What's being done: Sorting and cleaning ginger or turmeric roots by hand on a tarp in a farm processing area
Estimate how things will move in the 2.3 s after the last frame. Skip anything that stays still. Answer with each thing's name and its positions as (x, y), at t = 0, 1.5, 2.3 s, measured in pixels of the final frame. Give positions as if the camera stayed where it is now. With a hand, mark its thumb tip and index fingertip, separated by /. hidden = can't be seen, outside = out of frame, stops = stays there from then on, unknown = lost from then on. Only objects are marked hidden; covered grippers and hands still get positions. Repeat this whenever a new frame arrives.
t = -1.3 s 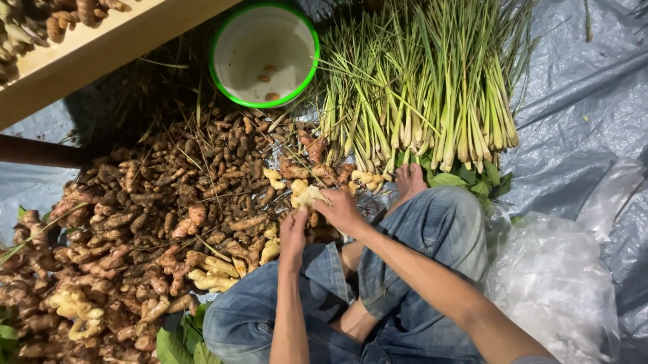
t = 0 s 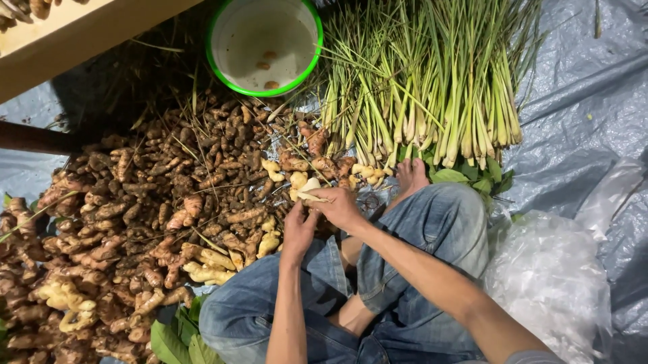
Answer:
stained yellowish cleaning cloth: (311, 192) (335, 191) (340, 194)
left hand: (319, 210)/(318, 201) (302, 200)/(289, 190) (300, 200)/(293, 188)
right hand: (310, 204)/(305, 196) (349, 164)/(343, 176) (333, 145)/(338, 145)

